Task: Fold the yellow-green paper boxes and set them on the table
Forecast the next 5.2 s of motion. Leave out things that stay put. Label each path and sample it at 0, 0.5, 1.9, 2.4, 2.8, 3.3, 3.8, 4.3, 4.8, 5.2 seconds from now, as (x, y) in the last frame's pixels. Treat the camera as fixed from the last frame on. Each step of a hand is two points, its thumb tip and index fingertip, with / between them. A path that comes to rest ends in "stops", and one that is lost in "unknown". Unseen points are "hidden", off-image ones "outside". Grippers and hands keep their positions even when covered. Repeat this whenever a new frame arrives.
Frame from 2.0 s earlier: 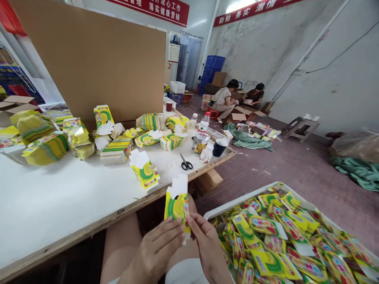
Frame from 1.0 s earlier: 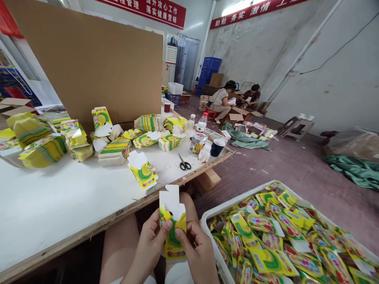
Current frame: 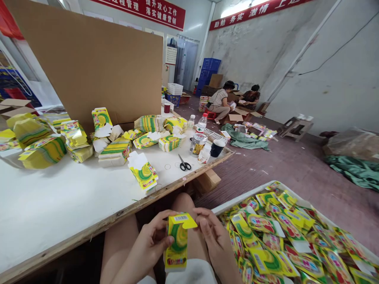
yellow-green paper box: (143, 171) (143, 171) (144, 175) (184, 206) (170, 231) (173, 225) (178, 244) (177, 248) (176, 244) (178, 244)
left hand: (176, 237)/(177, 215) (178, 238)/(181, 213) (146, 189)/(151, 176) (167, 238)/(180, 219) (167, 235)/(179, 214) (173, 224)/(173, 212) (175, 244)/(173, 228) (173, 249)/(172, 207) (175, 237)/(180, 216) (176, 240)/(180, 216)
right hand: (198, 218)/(193, 211) (182, 232)/(183, 211) (209, 223)/(207, 219) (186, 214)/(181, 207) (178, 227)/(177, 222) (177, 228)/(178, 233) (185, 229)/(182, 215) (184, 226)/(181, 230) (181, 228)/(180, 214) (180, 231)/(181, 214)

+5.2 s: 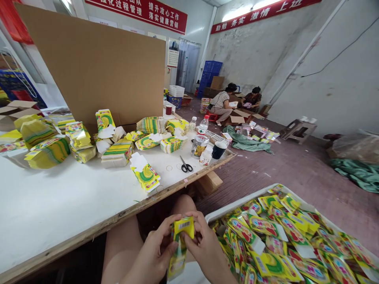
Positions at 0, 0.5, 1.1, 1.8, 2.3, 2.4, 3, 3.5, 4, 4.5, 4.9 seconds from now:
yellow-green paper box: (181, 245) (196, 244) hidden hidden hidden hidden hidden hidden hidden hidden hidden
yellow-green paper box: (145, 174) (145, 174) (149, 185) (163, 225) (166, 219) (168, 222) (175, 231) (175, 243) (175, 239) (180, 246) (181, 242)
left hand: (178, 241)/(182, 217) (181, 232)/(185, 211) (137, 205)/(152, 187) (158, 228)/(170, 211) (169, 224)/(175, 217) (171, 223)/(175, 221) (170, 227)/(169, 204) (170, 239)/(172, 217) (172, 237)/(173, 216) (179, 244)/(177, 212) (179, 239)/(183, 216)
right hand: (182, 232)/(183, 215) (201, 221)/(196, 218) (187, 221)/(181, 223) (180, 229)/(175, 222) (175, 232)/(173, 227) (176, 231)/(175, 237) (181, 234)/(183, 209) (182, 239)/(181, 211) (182, 240)/(183, 208) (189, 223)/(186, 221) (187, 232)/(183, 216)

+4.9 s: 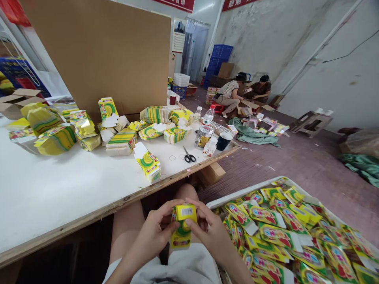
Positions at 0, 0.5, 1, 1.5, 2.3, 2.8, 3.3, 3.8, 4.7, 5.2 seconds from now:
yellow-green paper box: (183, 225) (184, 227) (243, 215) hidden hidden hidden hidden hidden hidden hidden
yellow-green paper box: (147, 160) (147, 160) (147, 160) (184, 201) (177, 214) (184, 219) (185, 235) (183, 228) (193, 228) (234, 221)
left hand: (181, 222)/(185, 202) (185, 224)/(185, 200) (164, 180)/(158, 161) (173, 227)/(189, 221) (180, 216)/(185, 208) (181, 218)/(176, 196) (186, 232)/(186, 205) (183, 224)/(185, 204) (195, 223)/(196, 204) (159, 174)/(155, 163)
right hand: (189, 216)/(185, 202) (189, 216)/(190, 201) (229, 208)/(233, 205) (194, 203)/(186, 203) (184, 219)/(183, 211) (190, 218)/(193, 200) (199, 214)/(196, 202) (187, 218)/(188, 203) (196, 213)/(197, 206) (222, 212)/(222, 204)

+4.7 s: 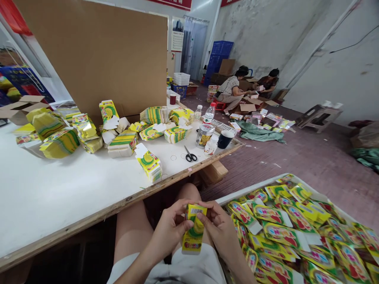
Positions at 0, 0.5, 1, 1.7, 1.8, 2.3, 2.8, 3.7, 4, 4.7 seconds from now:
yellow-green paper box: (194, 228) (235, 220) hidden hidden hidden hidden hidden hidden hidden hidden
yellow-green paper box: (148, 160) (148, 160) (166, 179) (176, 214) (176, 212) (181, 217) (185, 233) (188, 226) (227, 231) (232, 237)
yellow-green paper box: hidden hidden (148, 160) (148, 160) (148, 160) (148, 160) (148, 160) (148, 160) (148, 160) (186, 204)
left hand: (195, 223)/(197, 203) (159, 174)/(155, 163) (159, 199)/(168, 189) (176, 209)/(183, 200) (177, 207)/(182, 201) (180, 218)/(177, 197) (185, 231)/(184, 203) (190, 226)/(190, 206) (173, 190)/(170, 171) (174, 221)/(176, 200)
right hand: (197, 212)/(197, 205) (223, 211)/(223, 203) (197, 204)/(189, 199) (185, 215)/(184, 211) (183, 217)/(182, 213) (190, 215)/(190, 197) (198, 209)/(196, 209) (194, 213)/(191, 205) (223, 210)/(224, 208) (192, 206)/(190, 200)

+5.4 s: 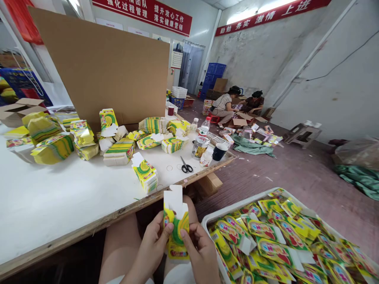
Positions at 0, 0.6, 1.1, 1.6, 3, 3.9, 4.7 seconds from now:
yellow-green paper box: (176, 226) (181, 248) (179, 244) (180, 241) hidden hidden hidden
yellow-green paper box: (144, 170) (144, 170) (144, 170) (144, 170) (145, 172) (170, 224) (168, 232)
left hand: (176, 224)/(176, 215) (178, 251)/(178, 214) (177, 240)/(182, 217) (179, 237)/(182, 214) (147, 188)/(149, 179) (163, 244)/(177, 244) (160, 250)/(171, 227)
right hand: (181, 229)/(181, 234) (189, 228)/(185, 232) (185, 230)/(183, 217) (185, 229)/(184, 213) (180, 220)/(174, 221) (179, 221)/(176, 215) (176, 230)/(174, 225)

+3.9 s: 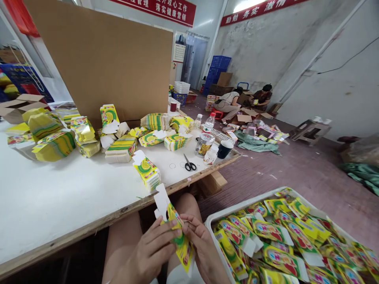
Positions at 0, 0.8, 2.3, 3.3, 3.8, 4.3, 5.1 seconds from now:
yellow-green paper box: (175, 229) (173, 237) (180, 255) (181, 246) (238, 237) stops
yellow-green paper box: (146, 168) (146, 168) (146, 168) (146, 168) (146, 168) (157, 179) (185, 238)
left hand: (167, 248)/(183, 248) (164, 256)/(176, 229) (178, 250)/(180, 218) (183, 241)/(182, 218) (158, 186)/(152, 171) (153, 197)/(161, 190) (180, 237)/(191, 221)
right hand: (184, 224)/(180, 216) (181, 233)/(179, 227) (193, 228)/(188, 215) (186, 231)/(185, 217) (226, 226)/(227, 221) (200, 221)/(192, 221) (191, 232)/(185, 222)

